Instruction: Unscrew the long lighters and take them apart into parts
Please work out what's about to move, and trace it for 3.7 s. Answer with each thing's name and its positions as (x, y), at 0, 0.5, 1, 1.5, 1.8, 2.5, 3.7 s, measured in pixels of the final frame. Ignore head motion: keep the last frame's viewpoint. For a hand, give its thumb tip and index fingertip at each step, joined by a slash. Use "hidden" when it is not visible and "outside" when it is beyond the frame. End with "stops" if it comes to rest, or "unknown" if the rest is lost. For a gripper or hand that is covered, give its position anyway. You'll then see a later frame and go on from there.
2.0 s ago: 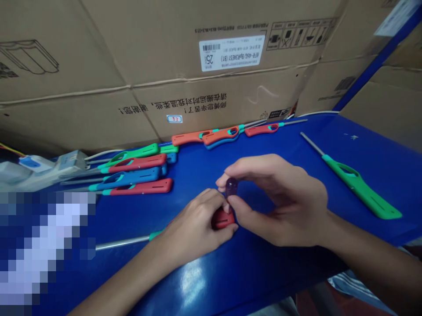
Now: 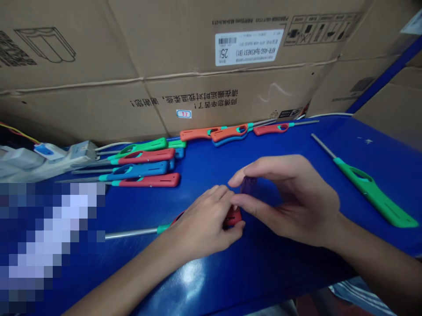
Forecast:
small purple-handled screwdriver: (247, 187) (248, 189) (240, 191) (242, 192) (241, 193) (243, 187) (244, 183)
left hand: (238, 221)/(235, 216) (239, 222)/(236, 214) (239, 222)/(236, 215) (240, 220)/(235, 215) (238, 221)/(234, 217) (240, 220)/(231, 217) (235, 178)/(230, 193)
right hand: (241, 205)/(243, 180) (237, 199)/(224, 177) (246, 203)/(231, 189) (244, 204)/(237, 184) (254, 202)/(228, 191) (250, 194)/(237, 182) (241, 192)/(240, 192)

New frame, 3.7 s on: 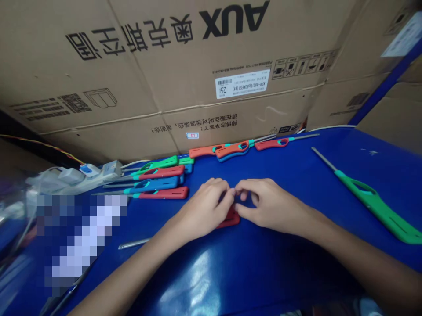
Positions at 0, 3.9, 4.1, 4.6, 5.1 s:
red long lighter: (200, 225) (156, 167) stops
green long lighter: (367, 196) (264, 240) (221, 227) (225, 233) (200, 232)
small purple-handled screwdriver: (243, 196) hidden hidden (242, 184) (247, 182)
left hand: (234, 191)/(231, 204) (223, 264)/(222, 214) (221, 243)/(217, 225) (229, 243)/(232, 222) (215, 231)/(216, 220)
right hand: (241, 203)/(240, 204) (272, 247)/(267, 253) (221, 212)/(212, 197) (229, 186)/(235, 188) (253, 158)/(252, 168)

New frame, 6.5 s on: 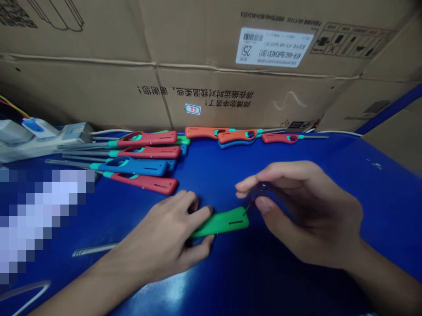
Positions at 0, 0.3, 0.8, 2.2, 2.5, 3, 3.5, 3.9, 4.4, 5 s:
small purple-handled screwdriver: (258, 192) (276, 201) (269, 205) (264, 193) (263, 190) (261, 191) (260, 192) (262, 190) (263, 190) (268, 195)
right hand: (254, 205)/(253, 186) (242, 209)/(245, 198) (240, 211)/(250, 186) (269, 202)/(273, 182) (261, 198)/(272, 187) (268, 203)/(272, 186) (265, 201)/(266, 184) (264, 202)/(273, 183) (260, 200)/(267, 189) (269, 202)/(259, 184)

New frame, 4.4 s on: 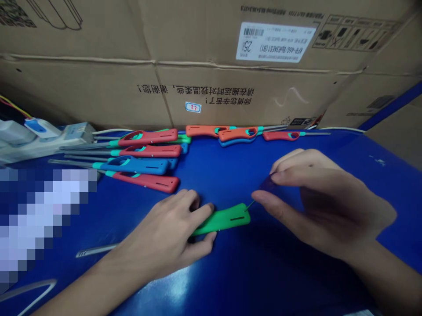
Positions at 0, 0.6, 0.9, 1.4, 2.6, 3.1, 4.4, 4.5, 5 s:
small purple-handled screwdriver: (265, 187) (270, 192) (269, 188) (270, 193) (266, 191) (270, 185) (261, 199) (257, 201) (260, 207)
right hand: (263, 197)/(270, 185) (272, 198)/(262, 180) (264, 200)/(271, 173) (260, 202)/(265, 188) (263, 202)/(265, 189) (264, 199)/(263, 168) (250, 200)/(249, 205) (246, 203)/(245, 211) (250, 210)/(250, 215)

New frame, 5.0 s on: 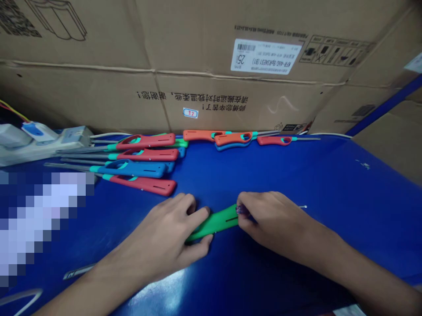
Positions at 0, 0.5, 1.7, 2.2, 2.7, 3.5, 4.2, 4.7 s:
green long lighter: (189, 233) (189, 232) (187, 224) (191, 224) (193, 223) (136, 156) stops
orange long lighter: (240, 138) (240, 138) (240, 138) (240, 138) (240, 138) (233, 137) (244, 148) (244, 187)
small purple-handled screwdriver: (254, 209) (252, 212) hidden (385, 167) (379, 138) (241, 140) (253, 148) (260, 184)
left hand: (206, 234)/(207, 222) (207, 235)/(209, 221) (200, 236)/(214, 220) (203, 235)/(215, 218) (204, 232)/(215, 218) (126, 168)/(155, 151) (176, 201)/(190, 199) (200, 225)/(210, 206)

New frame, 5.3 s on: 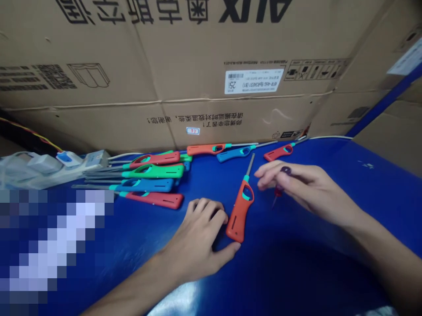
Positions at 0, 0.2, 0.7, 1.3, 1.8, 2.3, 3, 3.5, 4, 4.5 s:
small purple-handled screwdriver: (281, 183) (268, 192) (260, 201) (258, 209) (253, 214) (250, 232) (250, 226) (249, 227) (250, 220) (254, 224)
left hand: (235, 243)/(228, 229) (233, 241)/(239, 214) (234, 242)/(243, 223) stops
right hand: (270, 177)/(263, 191) (264, 186)/(261, 198) (249, 207)/(257, 219) (246, 214)/(253, 224) (240, 226)/(238, 221) (255, 243)/(232, 241) (248, 234)/(241, 228) (251, 234)/(243, 231) (249, 230)/(248, 219) (247, 232)/(254, 233)

